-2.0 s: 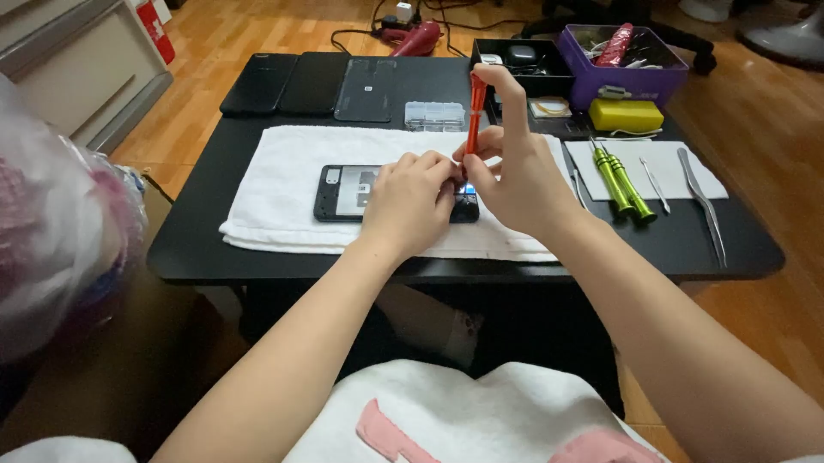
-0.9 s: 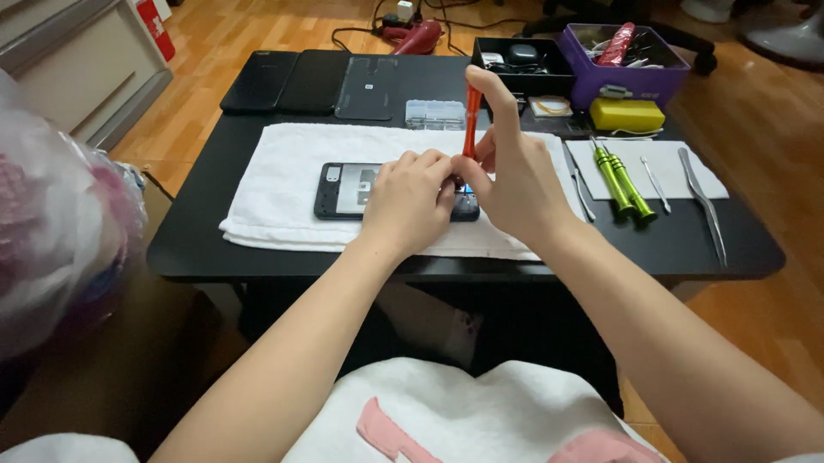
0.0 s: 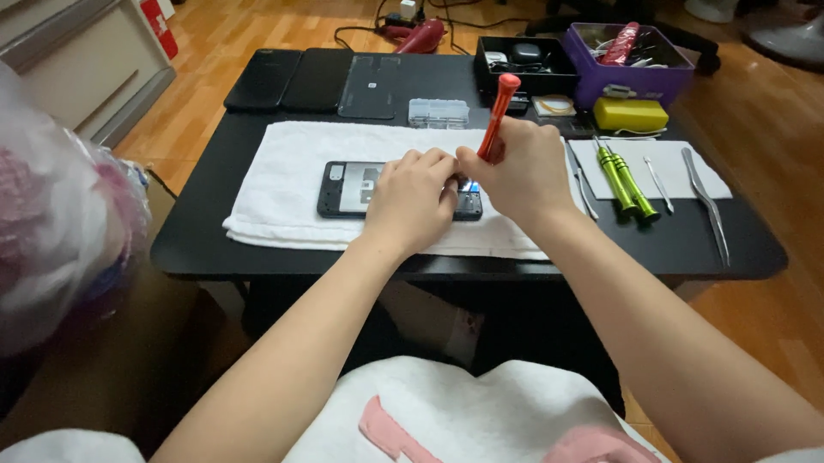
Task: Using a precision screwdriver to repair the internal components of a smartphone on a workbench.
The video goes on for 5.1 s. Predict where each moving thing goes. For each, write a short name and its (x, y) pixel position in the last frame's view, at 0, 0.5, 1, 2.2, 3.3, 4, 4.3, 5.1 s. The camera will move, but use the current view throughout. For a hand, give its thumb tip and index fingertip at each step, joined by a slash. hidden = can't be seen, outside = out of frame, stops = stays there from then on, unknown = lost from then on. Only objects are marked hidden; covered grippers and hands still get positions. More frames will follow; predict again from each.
red precision screwdriver: (494, 123) (557, 120) (565, 142) (493, 165) stops
opened black smartphone: (399, 190) (399, 190) (399, 182) (391, 175) (390, 171) (396, 170) stops
left hand: (451, 186)/(458, 184) (469, 200)/(456, 150) (463, 214)/(451, 155) (314, 150)/(308, 156) (312, 143)/(307, 140) (418, 126)/(422, 125) (417, 130)/(419, 128) (424, 125)/(423, 128)
right hand: (453, 149)/(488, 164) (515, 109)/(529, 154) (541, 122)/(541, 161) (441, 212)/(471, 177) (451, 201)/(470, 178) (462, 194)/(474, 177) stops

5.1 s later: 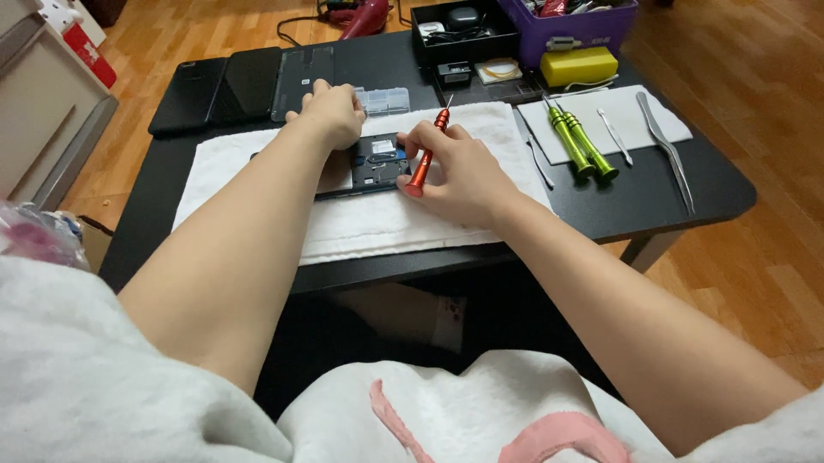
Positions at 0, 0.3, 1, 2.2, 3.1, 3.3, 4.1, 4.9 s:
red precision screwdriver: (431, 144) (431, 143) (431, 144) (431, 145) (430, 144) (431, 143) (442, 142) (474, 95)
left hand: (361, 113)/(362, 117) (361, 113)/(363, 118) (363, 115)/(357, 105) (359, 127)/(362, 95) (358, 125)/(360, 97) (360, 129)/(357, 94) (376, 116)/(374, 125) (387, 120)/(384, 107)
right hand: (404, 183)/(412, 163) (404, 183)/(413, 163) (403, 183)/(412, 163) (403, 183)/(404, 160) (401, 183)/(403, 160) (401, 184)/(404, 159) (411, 140)/(412, 140) (452, 75)/(440, 97)

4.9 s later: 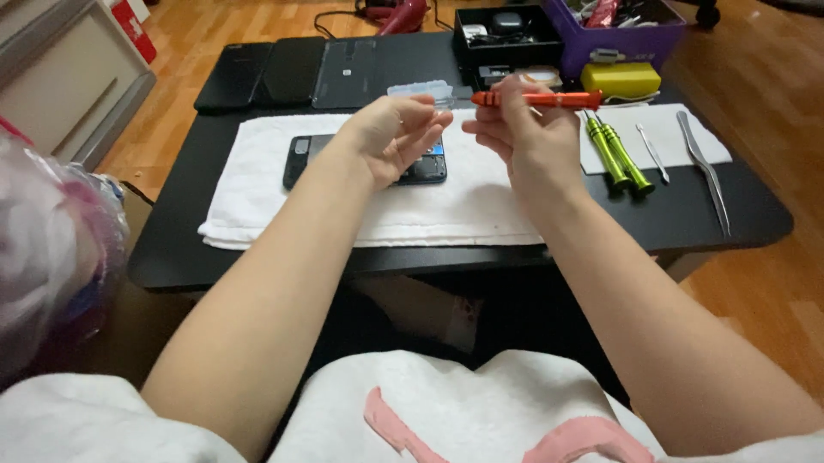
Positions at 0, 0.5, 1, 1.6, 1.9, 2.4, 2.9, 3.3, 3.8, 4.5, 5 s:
red precision screwdriver: (525, 99) (511, 100) (489, 56) (479, 59) (467, 62) (449, 63) (452, 65) (437, 61) (423, 63) (429, 62) (429, 66)
left hand: (433, 117)/(430, 103) (432, 110)/(428, 102) (422, 94)/(428, 81) (415, 107)/(447, 101) (398, 131)/(438, 97) (404, 129)/(436, 105) (407, 135)/(433, 117) (419, 134)/(420, 141) (420, 134)/(427, 135) stops
right hand: (507, 78)/(489, 98) (477, 82)/(473, 90) (455, 60)/(455, 66) (450, 71)/(455, 77) (441, 82)/(449, 99) (418, 87)/(444, 101) (436, 93)/(439, 102) (429, 90)/outside (418, 74)/(420, 1) (432, 85)/outside (439, 92)/(426, 8)

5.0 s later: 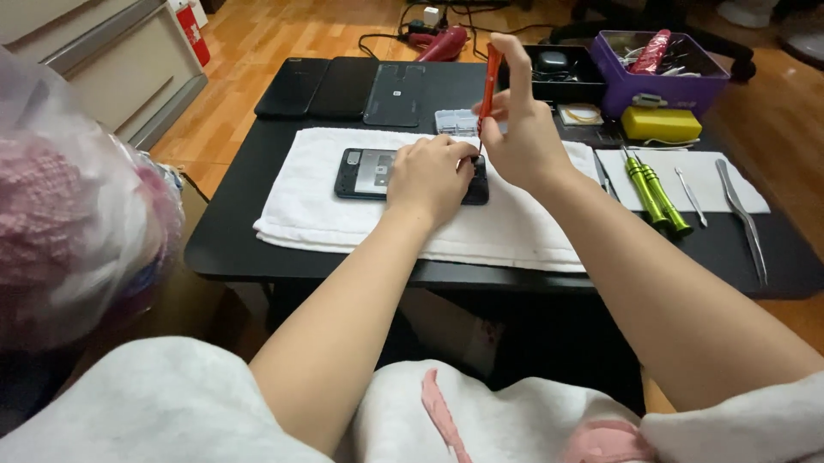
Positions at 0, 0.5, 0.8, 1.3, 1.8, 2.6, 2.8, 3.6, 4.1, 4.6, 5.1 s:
red precision screwdriver: (488, 95) (497, 95) (503, 97) (489, 98) (484, 95) (488, 95) (493, 96) (505, 97) (494, 96) (496, 97) (503, 97)
right hand: (493, 120)/(494, 44) (499, 118)/(513, 43) (487, 115)/(520, 45) (474, 121)/(493, 44) (490, 120)/(488, 39) (488, 118)/(491, 39) (478, 117)/(498, 41) (506, 114)/(519, 42) (479, 115)/(506, 40) (480, 120)/(508, 37) (494, 116)/(517, 39)

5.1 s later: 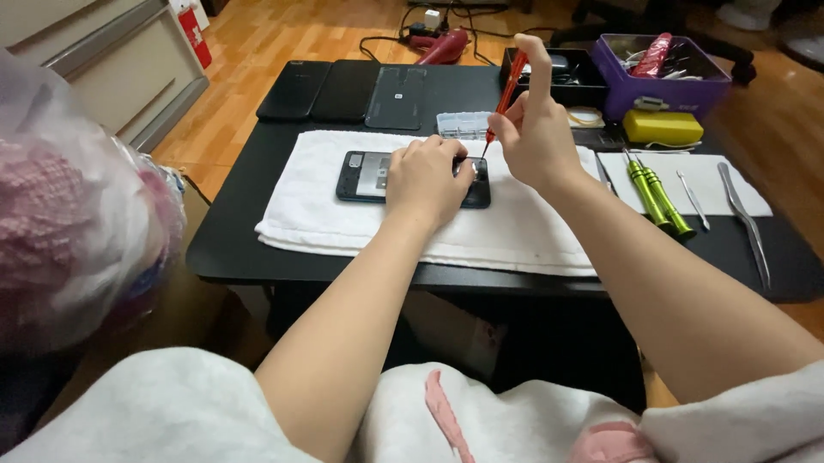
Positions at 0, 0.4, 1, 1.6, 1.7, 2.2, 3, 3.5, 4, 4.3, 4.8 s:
red precision screwdriver: (505, 100) (497, 98) (496, 99) (500, 99) (501, 99) (547, 127) (553, 158) stops
left hand: (468, 161)/(464, 158) (468, 161)/(463, 157) (469, 161)/(464, 159) (468, 161)/(464, 159) (469, 161)/(463, 159) (467, 158)/(465, 154) (441, 141)/(445, 140) stops
right hand: (496, 119)/(519, 43) (498, 119)/(507, 41) (483, 120)/(501, 42) (479, 123)/(492, 131) (472, 122)/(500, 133) (496, 119)/(520, 141) (517, 140)/(530, 150) (515, 145)/(524, 154) stops

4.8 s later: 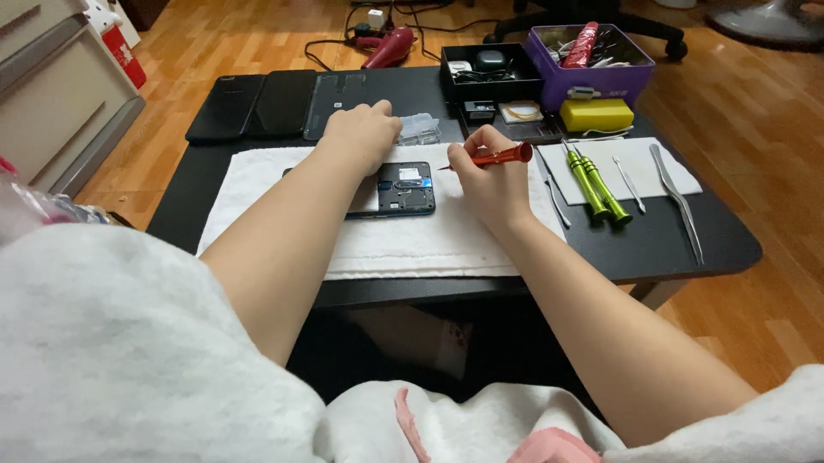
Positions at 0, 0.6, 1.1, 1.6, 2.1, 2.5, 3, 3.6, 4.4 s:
left hand: (383, 144)/(390, 145) (377, 144)/(386, 135) (375, 147)/(387, 132) (377, 144)/(390, 133) (382, 138)/(390, 128) (378, 134)/(391, 126) (378, 129)/(395, 124) (389, 145)/(382, 127) (383, 122)/(403, 122)

